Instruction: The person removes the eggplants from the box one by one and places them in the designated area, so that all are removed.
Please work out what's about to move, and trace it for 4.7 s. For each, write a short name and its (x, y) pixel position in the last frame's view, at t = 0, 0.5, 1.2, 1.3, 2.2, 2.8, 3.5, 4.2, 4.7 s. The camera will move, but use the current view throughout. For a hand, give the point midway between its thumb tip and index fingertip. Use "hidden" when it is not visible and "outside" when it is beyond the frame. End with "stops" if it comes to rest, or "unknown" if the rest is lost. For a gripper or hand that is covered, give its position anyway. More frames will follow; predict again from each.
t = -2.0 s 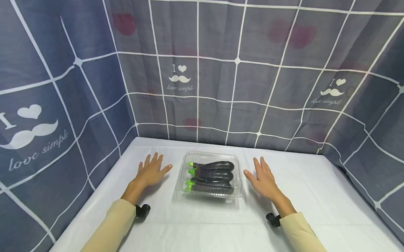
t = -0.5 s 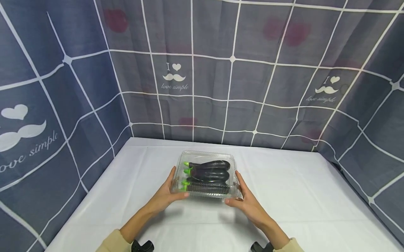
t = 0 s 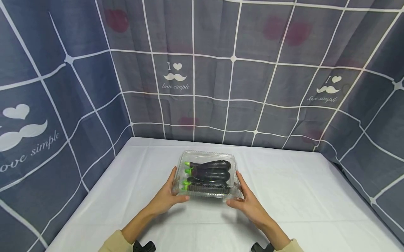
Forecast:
right hand: (231, 187) (232, 186) (233, 185) (233, 185) (233, 185) (233, 185) (237, 185) (235, 189) (239, 183)

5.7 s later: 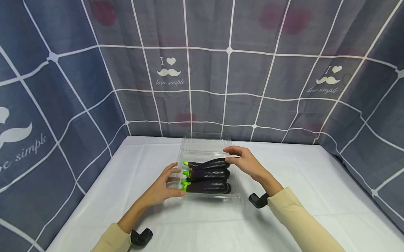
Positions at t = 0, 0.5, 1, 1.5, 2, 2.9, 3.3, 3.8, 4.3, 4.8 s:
dark purple eggplant with green stem: (211, 164) (211, 164) (210, 163) (210, 164) (210, 162) (217, 158) (219, 156) (222, 158) (225, 162) (232, 162)
right hand: (223, 156) (214, 157) (212, 161) (213, 164) (214, 163) (219, 161) (220, 159) (219, 161) (224, 162) (230, 162)

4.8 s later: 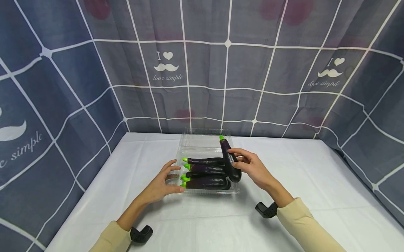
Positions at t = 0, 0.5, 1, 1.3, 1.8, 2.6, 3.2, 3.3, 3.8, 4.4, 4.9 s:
dark purple eggplant with green stem: (230, 160) (238, 161) (244, 166) (246, 171) (245, 178) (245, 182) stops
right hand: (229, 159) (236, 160) (244, 163) (246, 167) (242, 175) (241, 176) (244, 174) (245, 172) (246, 171) (239, 167) (230, 166)

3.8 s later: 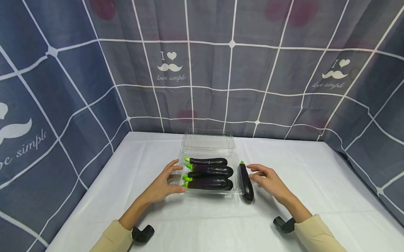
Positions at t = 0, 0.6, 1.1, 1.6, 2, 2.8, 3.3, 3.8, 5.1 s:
dark purple eggplant with green stem: (211, 169) (211, 169) (211, 169) (211, 169) (211, 169) (209, 167) (210, 167) (209, 165) (226, 161)
right hand: (248, 172) (242, 168) (232, 167) (226, 164) (215, 162) (205, 168) (206, 168) (207, 165) (222, 161)

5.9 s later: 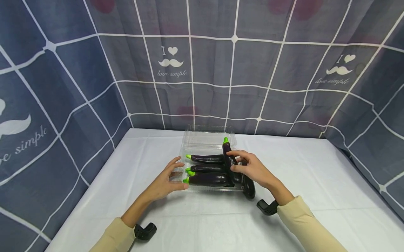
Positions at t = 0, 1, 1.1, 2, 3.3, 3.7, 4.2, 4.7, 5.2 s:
dark purple eggplant with green stem: (232, 162) (248, 167) (250, 168) (259, 177) stops
right hand: (227, 162) (244, 165) (246, 166) (256, 173) (255, 174) (256, 174) (257, 174) (258, 173) (261, 167)

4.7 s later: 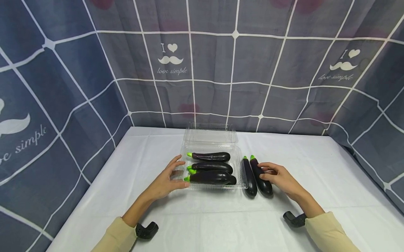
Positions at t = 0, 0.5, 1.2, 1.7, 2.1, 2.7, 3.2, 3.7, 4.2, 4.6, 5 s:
right hand: (259, 171) (263, 165) (250, 165) (234, 170) (220, 169) (203, 167) (201, 170) (202, 172) (204, 175) stops

